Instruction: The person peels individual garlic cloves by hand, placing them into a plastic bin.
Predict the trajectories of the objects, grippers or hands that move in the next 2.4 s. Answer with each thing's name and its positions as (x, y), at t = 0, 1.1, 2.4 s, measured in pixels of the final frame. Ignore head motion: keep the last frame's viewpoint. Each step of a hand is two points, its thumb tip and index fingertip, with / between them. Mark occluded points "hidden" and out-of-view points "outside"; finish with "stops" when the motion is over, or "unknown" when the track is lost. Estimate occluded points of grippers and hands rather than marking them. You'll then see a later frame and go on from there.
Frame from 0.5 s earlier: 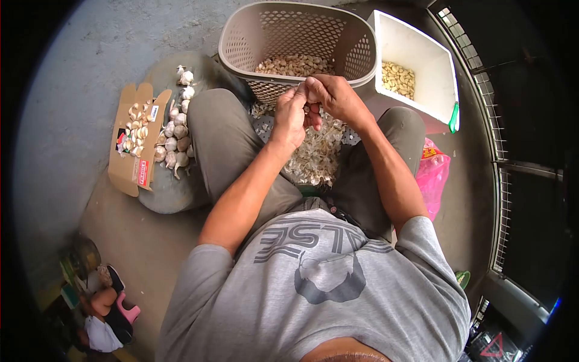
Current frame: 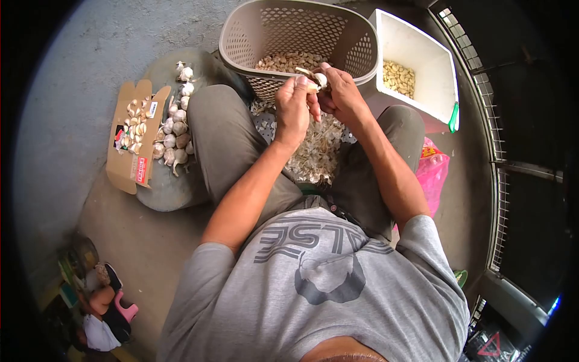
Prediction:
partial garlic bulb: (316, 81) (318, 73) (329, 65)
left hand: (304, 77)/(315, 86) (315, 67)/(322, 72) (325, 52)/(327, 68)
right hand: (323, 65)/(312, 81) (320, 66)/(319, 72) (341, 53)/(343, 61)

